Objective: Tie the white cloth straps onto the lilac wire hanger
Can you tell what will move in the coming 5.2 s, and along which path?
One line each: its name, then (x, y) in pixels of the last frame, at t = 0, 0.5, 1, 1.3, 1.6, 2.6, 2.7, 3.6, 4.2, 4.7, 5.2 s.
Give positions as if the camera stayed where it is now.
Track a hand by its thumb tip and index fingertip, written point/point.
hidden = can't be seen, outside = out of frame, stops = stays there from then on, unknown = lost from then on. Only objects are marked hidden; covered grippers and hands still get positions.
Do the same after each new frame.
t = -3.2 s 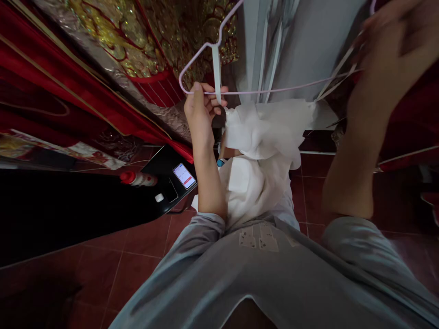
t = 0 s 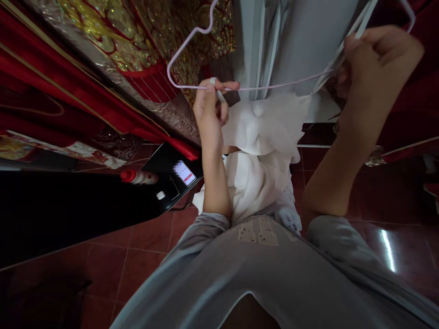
lilac wire hanger: (274, 87) (275, 87) (279, 85) (280, 84) (280, 83) (296, 82) (300, 81) (296, 81) (278, 81) stops
left hand: (207, 82)/(219, 92) (210, 81)/(221, 91) (209, 87)/(222, 93) (212, 84)/(223, 93) (211, 86)/(224, 92) (200, 80)/(186, 62) (202, 60)/(190, 45) (192, 52)/(193, 55) (172, 70)/(183, 81) (169, 72)/(184, 81) (180, 72)/(187, 82)

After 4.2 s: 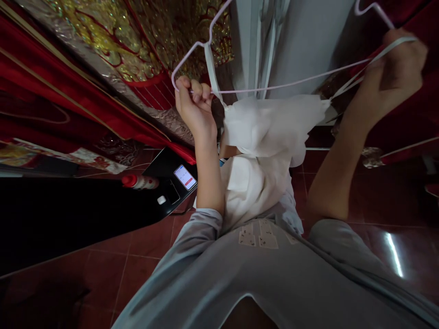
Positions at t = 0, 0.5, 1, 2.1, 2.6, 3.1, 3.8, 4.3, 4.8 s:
lilac wire hanger: (274, 88) (275, 88) (275, 88) (270, 97) (278, 96) (268, 92) (265, 95) (265, 96) (269, 93)
white garment with straps: (261, 154) (261, 153) (260, 154) (255, 156) (250, 156) (255, 157) (258, 158) stops
left hand: (174, 79)/(184, 89) (171, 82)/(185, 89) (182, 81)/(188, 90) (200, 61)/(227, 58) (160, 84)/(173, 74) (211, 84)/(226, 96) (212, 87)/(224, 98) (211, 86)/(223, 98) (214, 89)/(224, 98)
right hand: (376, 62)/(385, 39) (351, 47)/(361, 16) (345, 49)/(359, 6) (259, 117)/(263, 97) (263, 119)/(263, 96) (275, 115)/(282, 85) (324, 90)/(321, 94) (376, 18)/(359, 14) (388, 58)/(397, 36)

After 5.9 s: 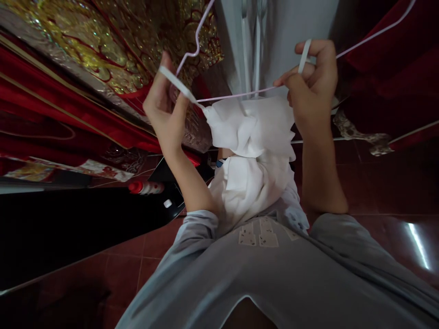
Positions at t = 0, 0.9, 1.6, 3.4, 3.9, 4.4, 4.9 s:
lilac wire hanger: (283, 85) (266, 82) (258, 86) (264, 88) (261, 87) (262, 88) (252, 87)
white garment with straps: (251, 155) (254, 155) (259, 149) (251, 154) (248, 155) (245, 155) (252, 154)
left hand: (200, 90)/(177, 62) (193, 95)/(197, 96) (186, 92)/(190, 95) (202, 102)/(209, 101) (153, 45)/(184, 21) (183, 103)/(191, 91) (215, 93)/(224, 93)
right hand: (288, 82)/(298, 56) (285, 84)/(296, 50) (364, 31)/outside (254, 113)/(249, 92) (250, 117)/(248, 91) (251, 119)/(246, 92) (325, 95)/(330, 76)

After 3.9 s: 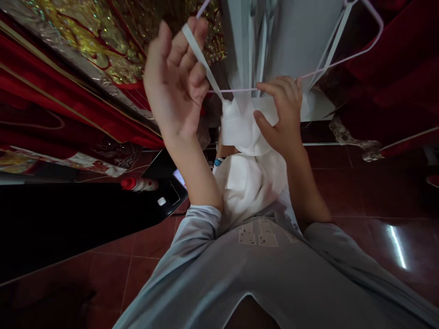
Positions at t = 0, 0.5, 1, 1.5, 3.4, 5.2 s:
lilac wire hanger: (268, 87) (268, 88) (258, 87) (260, 90) (281, 85) (264, 87)
left hand: (159, 35)/(194, 12) (186, 99)/(195, 86) (220, 90)/(229, 91) (224, 91)/(231, 93) (172, 104)/(164, 87) (183, 83)/(198, 89)
right hand: (254, 116)/(253, 91) (255, 118)/(252, 91) (328, 99)/(333, 81) (320, 92)/(312, 84) (276, 102)/(284, 61) unknown

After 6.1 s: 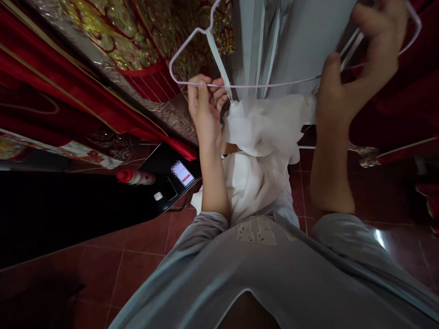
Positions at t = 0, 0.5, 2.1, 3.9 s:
left hand: (201, 79)/(209, 85) (220, 83)/(230, 93) (227, 79)/(235, 81) (227, 84)/(227, 74)
right hand: (342, 53)/(351, 15) (269, 110)/(267, 90) (276, 107)/(287, 70) (271, 97)/(303, 22)

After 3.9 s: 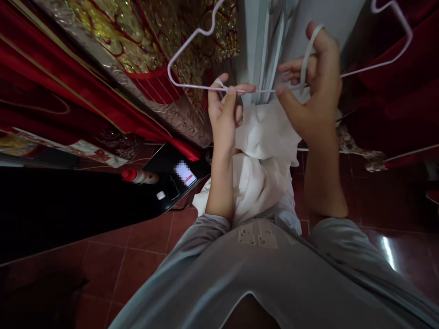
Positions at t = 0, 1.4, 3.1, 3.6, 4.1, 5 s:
lilac wire hanger: (280, 90) (298, 89) (279, 88) (280, 88) (281, 93) (279, 93)
white garment with straps: (261, 157) (256, 158) (265, 152) (262, 154) (253, 156) (250, 156)
left hand: (231, 86)/(231, 77) (169, 54)/(156, 27) (190, 78)/(205, 88) (198, 83)/(211, 92) (217, 91)/(227, 93) (201, 94)/(213, 84)
right hand: (275, 100)/(309, 25) (291, 95)/(331, 34) (382, 22)/(386, 11) (371, 48)/(388, 30) (261, 111)/(267, 96) (261, 113)/(265, 94)

